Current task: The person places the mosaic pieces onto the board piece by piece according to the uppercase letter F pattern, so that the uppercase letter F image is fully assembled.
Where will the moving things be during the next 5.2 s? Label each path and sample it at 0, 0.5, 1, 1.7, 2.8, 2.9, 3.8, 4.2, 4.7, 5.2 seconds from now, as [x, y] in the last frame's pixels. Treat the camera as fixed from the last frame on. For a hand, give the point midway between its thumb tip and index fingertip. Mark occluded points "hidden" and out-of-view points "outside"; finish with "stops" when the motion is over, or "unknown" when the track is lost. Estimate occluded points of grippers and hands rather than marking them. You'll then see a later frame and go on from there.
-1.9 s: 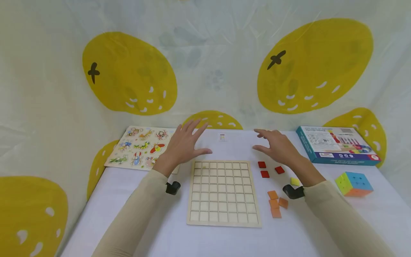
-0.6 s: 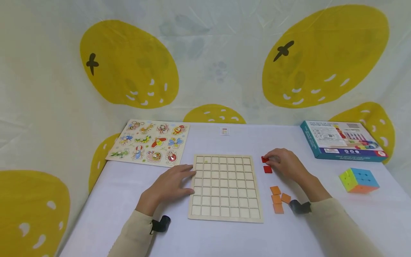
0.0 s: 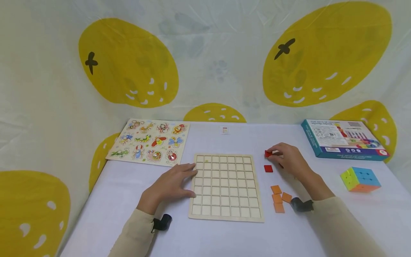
red square tile: [268, 153] [255, 152] [251, 153] [227, 160] [219, 165] stops
red square tile: [268, 168] [268, 168] [268, 168] [268, 168] [268, 168] [268, 168] [268, 168] [268, 168] [266, 160] [253, 157]
right hand: [272, 156] [262, 153] [257, 154] [231, 163] [223, 168] [223, 168] [267, 161] [271, 170] [269, 163] [258, 159]

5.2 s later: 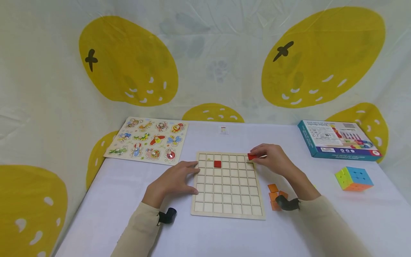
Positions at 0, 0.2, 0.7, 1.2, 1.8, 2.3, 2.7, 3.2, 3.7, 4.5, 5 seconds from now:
red square tile: [251, 156] [243, 158] [228, 163] stops
red square tile: [280, 163] [280, 163] [280, 163] [280, 163] [280, 163] [280, 163] [280, 163] [280, 163] [280, 162] [280, 157] [270, 155]
right hand: [256, 158] [247, 160] [231, 165] [230, 166] [230, 167] [230, 166] [230, 166] [254, 157] [281, 162] [284, 160] [273, 157]

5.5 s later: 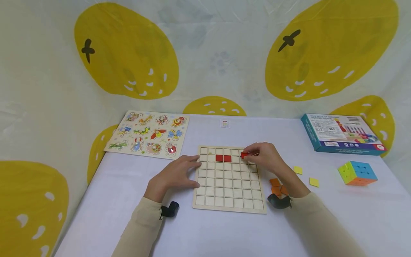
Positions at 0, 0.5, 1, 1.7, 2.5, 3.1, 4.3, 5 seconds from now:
red square tile: [245, 155] [235, 158] stops
orange square tile: [275, 182] [275, 182] [275, 182] [275, 182] [275, 182] [275, 181] [267, 165] [230, 167]
right hand: [249, 156] [240, 160] [239, 160] [239, 160] [269, 165] [280, 184] [272, 167] [235, 169]

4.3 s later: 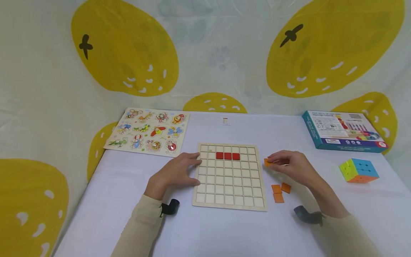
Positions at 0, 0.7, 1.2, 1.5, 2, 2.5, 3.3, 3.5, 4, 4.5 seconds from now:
orange square tile: [268, 163] [230, 165] [221, 163] stops
right hand: [273, 165] [235, 167] [225, 165] [223, 165] [224, 166] [224, 166] [264, 165] [280, 172] [289, 189] [288, 189]

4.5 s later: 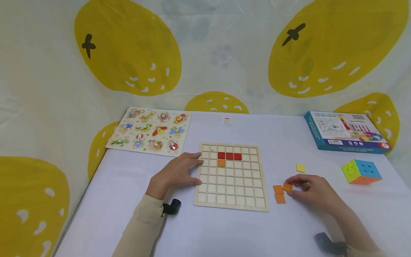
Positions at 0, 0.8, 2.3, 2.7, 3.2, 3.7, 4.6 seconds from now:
orange square tile: [288, 186] [279, 168] [222, 170] stops
right hand: [290, 189] [284, 170] [226, 173] [225, 173] [226, 173] [232, 172] [282, 188]

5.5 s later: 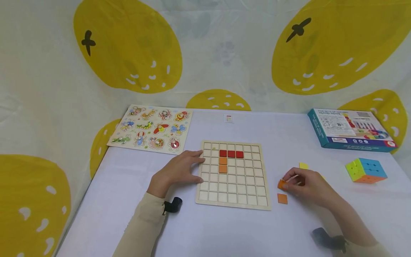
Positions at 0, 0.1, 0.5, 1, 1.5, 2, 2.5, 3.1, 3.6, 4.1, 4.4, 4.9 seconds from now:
orange square tile: [282, 184] [282, 181] [274, 176] [244, 178] [225, 178] stops
right hand: [287, 186] [286, 183] [277, 178] [248, 181] [230, 181] [227, 181] [226, 182] [227, 182] [253, 183] [281, 196] [283, 201] [283, 197]

